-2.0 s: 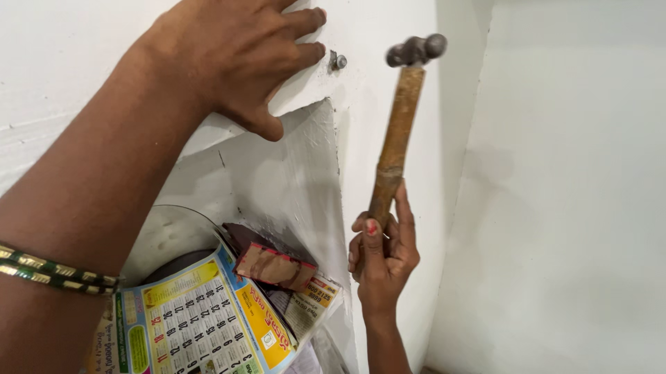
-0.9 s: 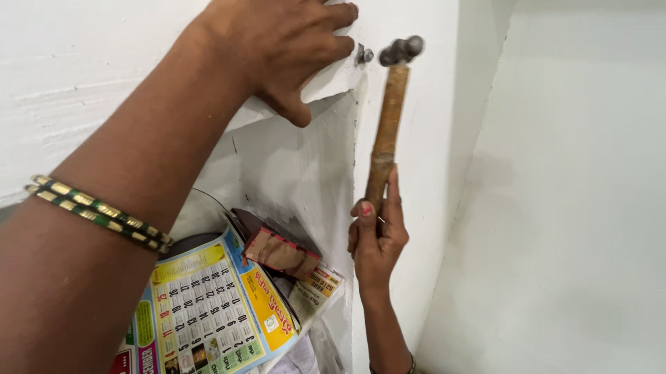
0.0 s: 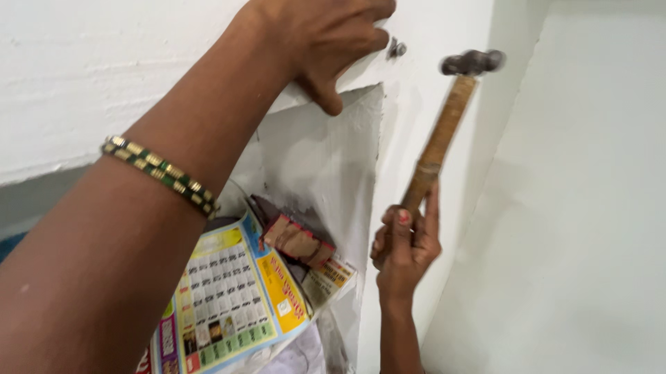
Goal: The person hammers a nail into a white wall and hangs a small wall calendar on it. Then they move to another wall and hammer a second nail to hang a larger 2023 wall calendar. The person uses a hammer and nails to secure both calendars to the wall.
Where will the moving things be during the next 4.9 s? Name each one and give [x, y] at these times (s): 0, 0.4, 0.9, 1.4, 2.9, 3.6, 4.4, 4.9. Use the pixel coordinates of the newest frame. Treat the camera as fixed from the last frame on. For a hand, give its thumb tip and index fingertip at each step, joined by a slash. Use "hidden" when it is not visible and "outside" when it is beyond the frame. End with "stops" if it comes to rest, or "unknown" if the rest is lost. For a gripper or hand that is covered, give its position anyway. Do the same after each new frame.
ball-peen hammer with wooden handle: [433, 158] [422, 221] [372, 262] [355, 286] [326, 359] [305, 357] [401, 303] [476, 304]
colourful wall calendar with green header: [216, 301] [216, 301] [216, 301] [216, 301] [216, 301] [140, 357] outside outside
left hand: [331, 93]/[351, 46] [377, 67]/[380, 51] [290, 346]/[280, 309] [262, 367]/[300, 328] outside outside outside outside
right hand: [402, 209]/[436, 182] [397, 272]/[428, 238] [348, 335]/[376, 289] [349, 355]/[334, 319] outside outside [381, 368]/[384, 344] [428, 361]/[442, 334]

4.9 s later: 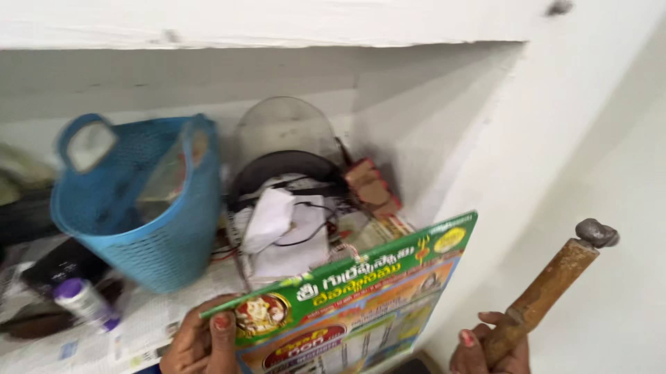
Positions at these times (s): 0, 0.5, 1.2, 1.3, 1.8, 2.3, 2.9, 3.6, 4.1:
ball-peen hammer with wooden handle: [537, 300] [570, 312] [514, 308] [515, 306] [514, 302] [477, 302] [478, 303] [481, 308] [488, 309]
colourful wall calendar with green header: [354, 322] [386, 370] [402, 353] [402, 351] [383, 363] outside outside stops
left hand: [224, 308]/[227, 297] [335, 327]/[338, 319] [358, 349]/[371, 340] [358, 347]/[370, 338] [350, 319]/[353, 306] [410, 337]/[404, 320] [407, 340]/[404, 335] [406, 350]/[407, 341] [409, 349]/[407, 342]
right hand: [466, 331]/[488, 315] [468, 335]/[505, 323] [452, 338]/[479, 323] [455, 336]/[478, 322] [459, 332]/[474, 317] [445, 363]/[452, 326] [438, 352]/[449, 326] [427, 342]/[451, 328] [429, 340]/[455, 328]

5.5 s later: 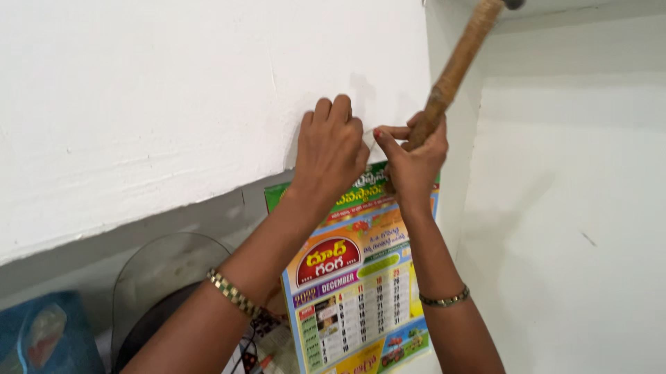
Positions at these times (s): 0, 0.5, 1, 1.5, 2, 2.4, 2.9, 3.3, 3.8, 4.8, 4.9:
ball-peen hammer with wooden handle: [446, 85] [422, 73] [425, 117] [422, 193] [400, 210] [405, 206] [385, 207] [394, 204] [407, 208] [380, 201] [392, 201]
colourful wall calendar with green header: [356, 283] [359, 264] [334, 279] [351, 270] stops
left hand: [356, 141]/[352, 139] [354, 126]/[355, 125] [353, 123]/[360, 112] [358, 98]/[346, 103] [349, 82]/[347, 63] [345, 78]/[334, 78] [344, 80]/[335, 75] [346, 78]/[342, 60] [347, 76]/[339, 63] [343, 78]/[333, 70] [342, 75]/[333, 64]
right hand: [377, 129]/[412, 122] [368, 127]/[397, 118] [410, 152]/[399, 142] [404, 227]/[416, 206] [385, 248]/[401, 220] [388, 248]/[406, 219] [372, 253]/[390, 225] [386, 245]/[392, 216] [385, 250]/[399, 221] [372, 243]/[383, 215] [376, 245]/[390, 216]

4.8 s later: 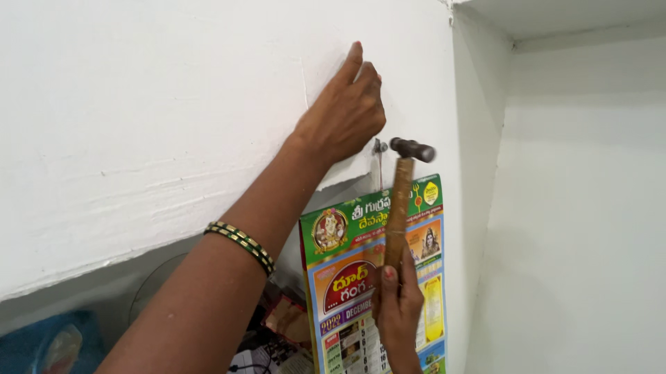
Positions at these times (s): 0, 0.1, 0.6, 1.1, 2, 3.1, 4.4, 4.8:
ball-peen hammer with wooden handle: [396, 226] [410, 228] [420, 233] [392, 232] [381, 233] [416, 228] [400, 226] [406, 231]
left hand: [368, 107]/[359, 99] [368, 104]/[359, 93] [362, 108]/[351, 104] [366, 112]/[353, 113] [368, 117]/[361, 120] [361, 112]/[353, 114] [374, 106]/[364, 110] [371, 110]/[357, 110]
right hand: [389, 269]/[399, 241] [393, 271]/[407, 242] [400, 273]/[411, 246] [389, 267]/[396, 242] [373, 270]/[382, 244] [396, 266]/[402, 238] [396, 261]/[407, 235] [402, 266]/[414, 244]

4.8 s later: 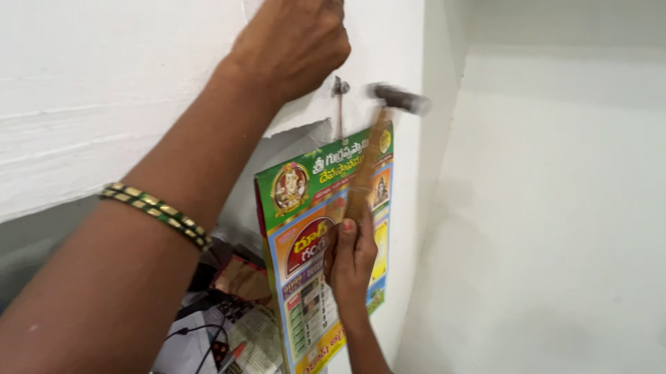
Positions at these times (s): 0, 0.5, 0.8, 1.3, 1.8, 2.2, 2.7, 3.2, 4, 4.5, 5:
ball-peen hammer with wooden handle: [360, 185] [356, 186] [358, 184] [357, 182] [387, 189] [377, 183] [379, 189] [366, 179] [352, 181] [362, 174] [379, 180]
right hand: [357, 222]/[368, 198] [345, 226]/[348, 200] [354, 222]/[362, 199] [345, 223]/[351, 198] [365, 226]/[372, 200] [356, 222]/[364, 198] [352, 227]/[361, 200] [351, 220]/[358, 196] [347, 221]/[353, 198] [346, 217]/[351, 192] [355, 217]/[361, 192]

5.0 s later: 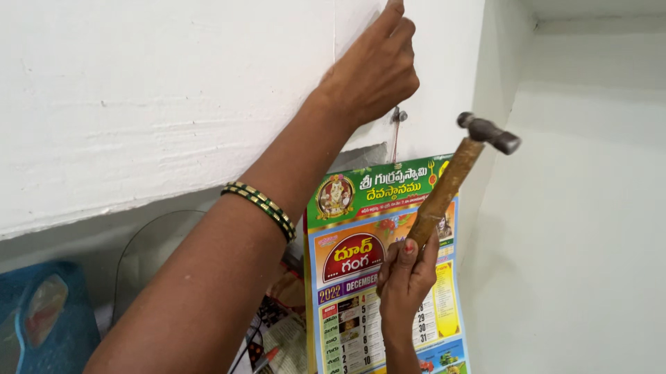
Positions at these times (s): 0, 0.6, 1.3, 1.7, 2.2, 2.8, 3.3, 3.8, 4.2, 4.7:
ball-peen hammer with wooden handle: [434, 206] [404, 197] [402, 201] [400, 203] [424, 207] [433, 210] [412, 198] [427, 207] [426, 206] [444, 211]
right hand: [406, 238]/[414, 216] [389, 236]/[393, 216] [391, 242]/[407, 217] [389, 241]/[402, 216] [399, 241]/[415, 217] [404, 239]/[418, 215] [394, 235]/[405, 211] [400, 242]/[420, 217] [400, 241]/[418, 215] [407, 245]/[428, 218]

